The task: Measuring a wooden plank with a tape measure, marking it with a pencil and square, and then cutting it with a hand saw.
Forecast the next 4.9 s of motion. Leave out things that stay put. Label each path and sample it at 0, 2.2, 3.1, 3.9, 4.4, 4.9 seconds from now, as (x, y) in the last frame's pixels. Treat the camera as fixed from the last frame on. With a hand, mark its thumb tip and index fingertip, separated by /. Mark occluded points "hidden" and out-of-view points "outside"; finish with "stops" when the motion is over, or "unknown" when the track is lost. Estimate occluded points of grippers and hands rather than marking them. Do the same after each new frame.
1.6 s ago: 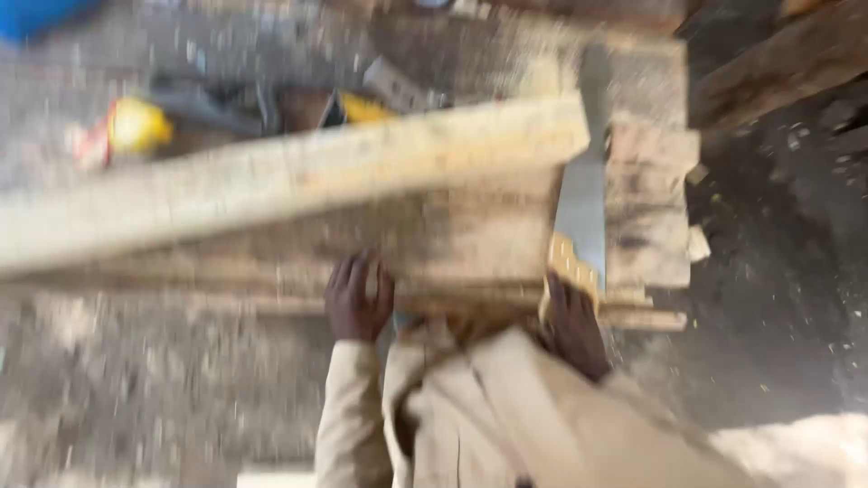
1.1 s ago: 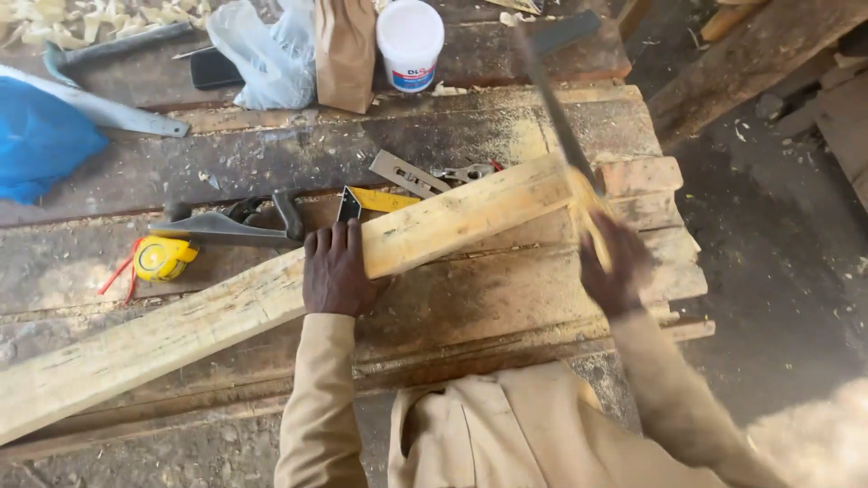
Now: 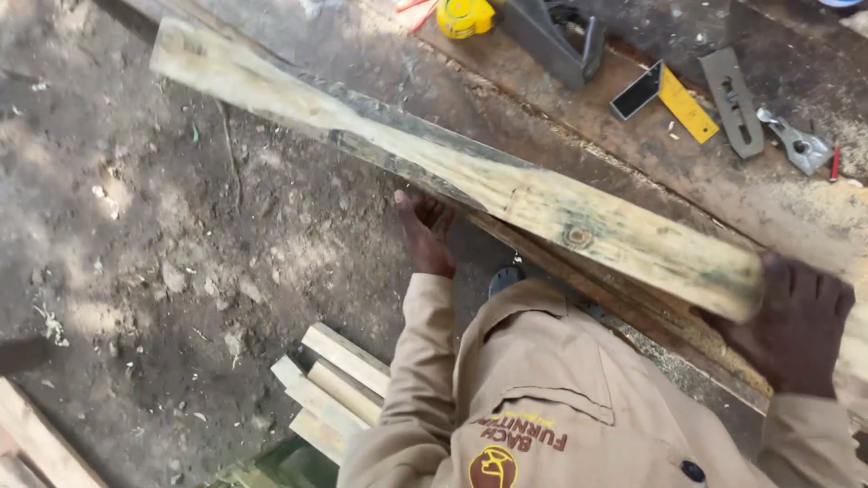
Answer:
long pale wooden plank: (454, 169) (612, 223) (675, 207) (705, 162) (735, 227) (769, 189)
left hand: (396, 200)/(426, 191) (695, 298)/(738, 242) (553, 206)/(548, 130) (585, 165)/(600, 102) (606, 222)/(616, 165) (600, 182)/(609, 118)
right hand: (692, 316)/(765, 266) (632, 300)/(610, 297) (771, 341)/(859, 332) (798, 306)/outside (787, 406)/outside (814, 338)/outside

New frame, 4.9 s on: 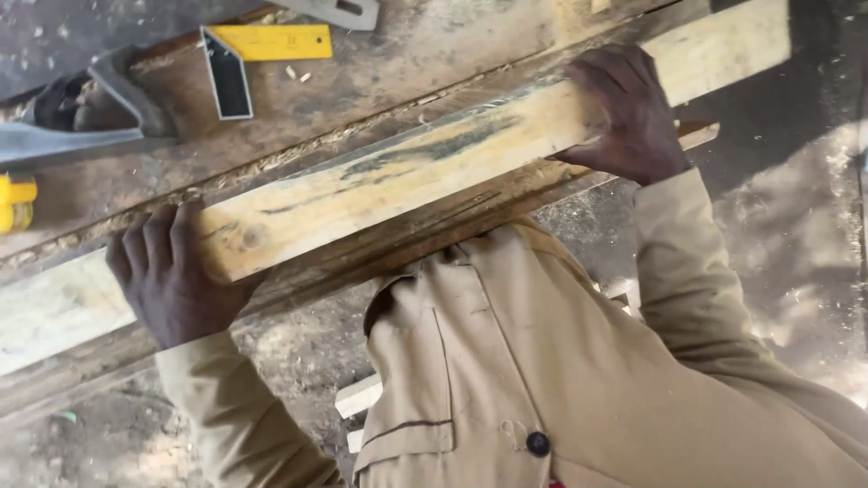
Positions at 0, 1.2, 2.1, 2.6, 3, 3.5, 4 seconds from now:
long pale wooden plank: (332, 197) (319, 228) (172, 286) stops
yellow tape measure: (14, 203) (14, 203) (14, 203) outside outside (377, 155) (380, 155)
left hand: (272, 244)/(193, 210) (258, 272)/(191, 250) (72, 222)/(22, 209) outside outside (362, 179)/(344, 157) (262, 196)/(285, 200)
right hand: (545, 156)/(567, 72) (515, 175)/(563, 104) outside unknown

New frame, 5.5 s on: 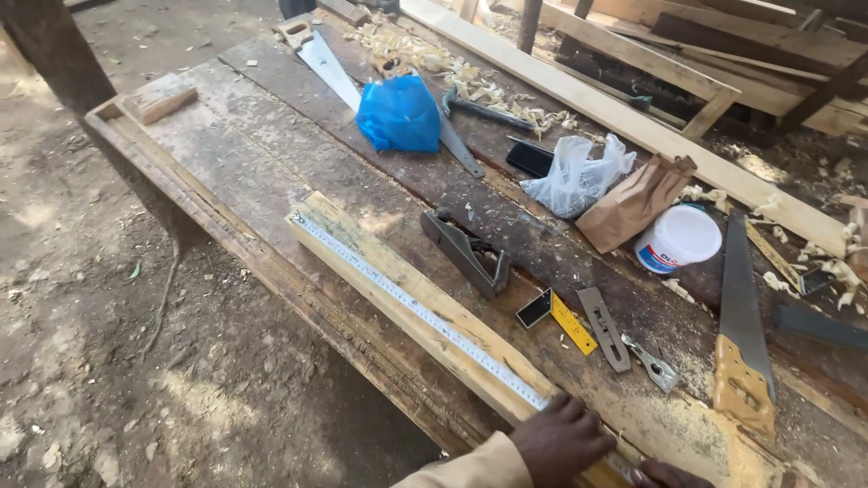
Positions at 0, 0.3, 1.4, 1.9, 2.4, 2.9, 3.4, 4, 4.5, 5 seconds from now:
yellow tape measure: (629, 472) (542, 414) (566, 458) (582, 458) (604, 487) outside outside outside outside outside
red pencil: hidden hidden hidden hidden (659, 468) (614, 410) (618, 419) (616, 419) (615, 419) (622, 417)
left hand: (585, 473)/(612, 440) (611, 448)/(603, 427) (467, 387)/(488, 368) (543, 478)/(569, 461) outside/(598, 477) (585, 484)/(597, 481) (584, 482)/(601, 477) (586, 483)/(600, 479) (592, 484)/(601, 479) outside/(603, 483)

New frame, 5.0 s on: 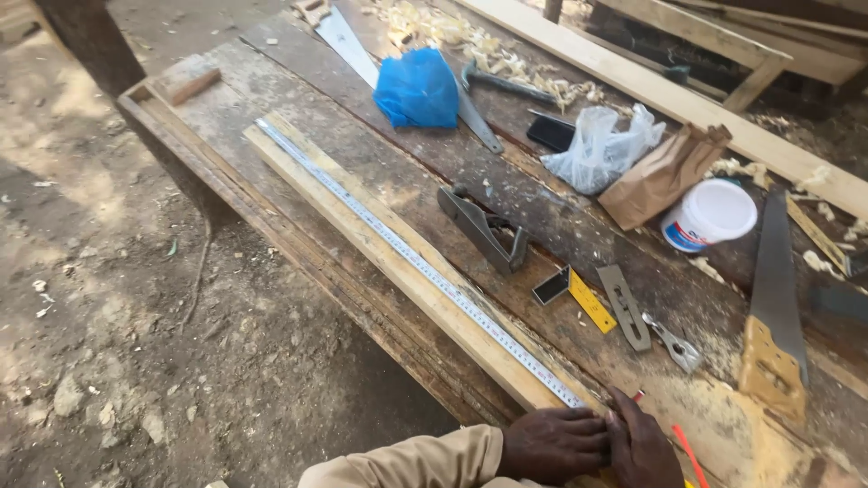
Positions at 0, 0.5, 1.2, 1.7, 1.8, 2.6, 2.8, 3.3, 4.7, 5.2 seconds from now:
yellow tape measure: (686, 483) (571, 401) outside outside outside outside outside outside outside outside
red pencil: (636, 397) (634, 404) (634, 407) (633, 408) (632, 409) (631, 407) (632, 407) (634, 409) (688, 411) hidden
right hand: (612, 416)/(610, 387) (607, 413)/(614, 384) (609, 418)/(614, 386) (608, 418)/(613, 386) (609, 419)/(614, 387) (607, 417)/(612, 388) (609, 416)/(612, 388) (612, 418)/(613, 391) (655, 413)/(644, 394) outside

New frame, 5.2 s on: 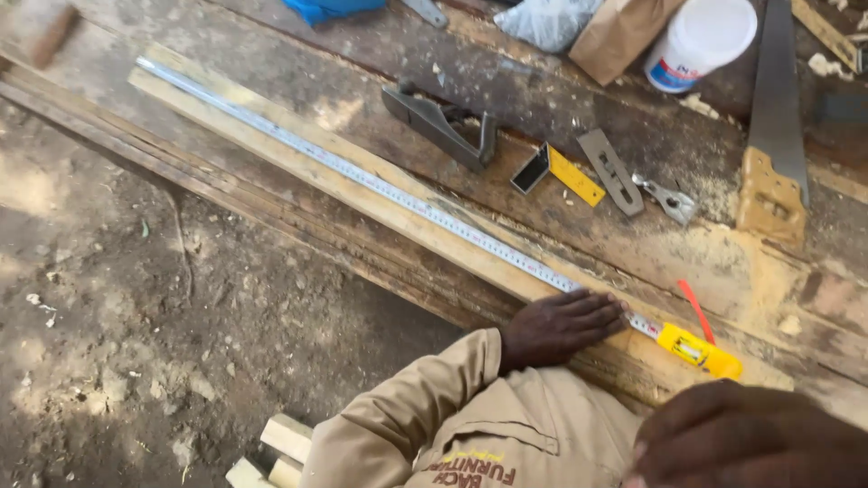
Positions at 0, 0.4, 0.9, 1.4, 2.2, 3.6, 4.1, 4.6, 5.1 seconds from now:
yellow tape measure: (698, 351) (698, 352) (693, 354) (691, 346) (700, 349) (736, 345) (762, 351) (792, 356) (826, 364)
red pencil: hidden hidden hidden hidden (825, 291) (802, 327) (847, 341) outside outside
left hand: (587, 336)/(626, 321) (594, 335)/(628, 324) (592, 333)/(623, 324) (606, 331)/(634, 323) (629, 348)/(658, 343) (696, 376)/(704, 368) (720, 384)/(717, 378) (759, 393)/(753, 385) (805, 404)/(782, 399)
right hand: outside outside (697, 447)/(746, 464) (838, 363)/(830, 323) (794, 300)/outside (792, 317)/(782, 314) (837, 331)/(832, 327) (866, 352)/(854, 350) outside

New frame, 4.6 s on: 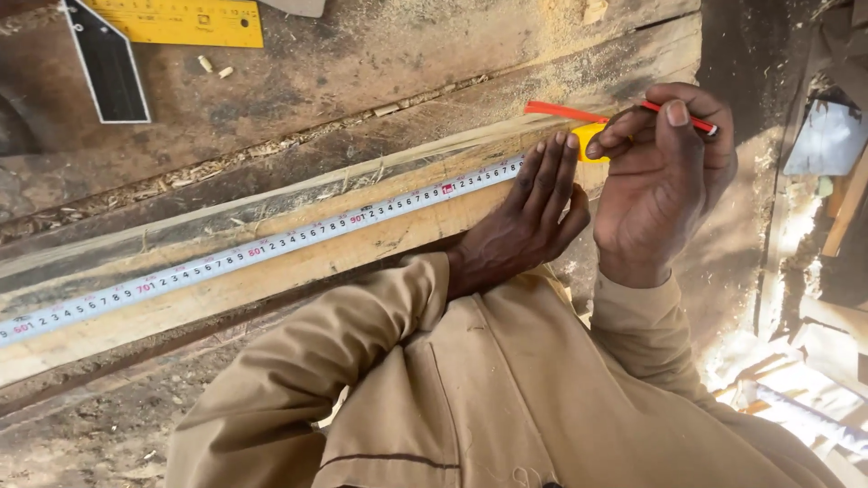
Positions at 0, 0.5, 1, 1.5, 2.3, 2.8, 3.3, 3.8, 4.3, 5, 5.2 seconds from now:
long pale wooden plank: (156, 287) (156, 287) (156, 287) (156, 287) (156, 287) (156, 287) (156, 287) (156, 287) (156, 287) (55, 321) (65, 346)
yellow tape measure: (593, 141) (633, 115) (690, 106) (682, 117) (688, 109) (697, 115) (679, 150) (587, 149) (488, 175) hidden hidden
red pencil: (681, 117) (720, 80) (603, 115) (600, 117) (588, 122) (602, 130) (603, 150) (604, 172) (606, 193) (537, 92) (546, 170)
left hand: (578, 201)/(570, 188) (626, 181)/(604, 173) (613, 190)/(628, 158) (521, 156)/(536, 136) (588, 189)/(621, 171) (616, 200)/(608, 189) (571, 172)/(605, 167) (260, 273)/(264, 269) (370, 265)/(355, 299) (211, 326)/(98, 301) (173, 337)/(152, 339)
right hand: (670, 108)/(656, 101) (706, 71)/(703, 67) (590, 120)/(579, 111) (584, 127)/(575, 120) (575, 132)/(563, 126) (580, 134)/(571, 120) (665, 127)/(699, 107) (573, 81)/(586, 87) (462, 143)/(499, 122) (521, 155)/(488, 87) (527, 260)/(512, 167)

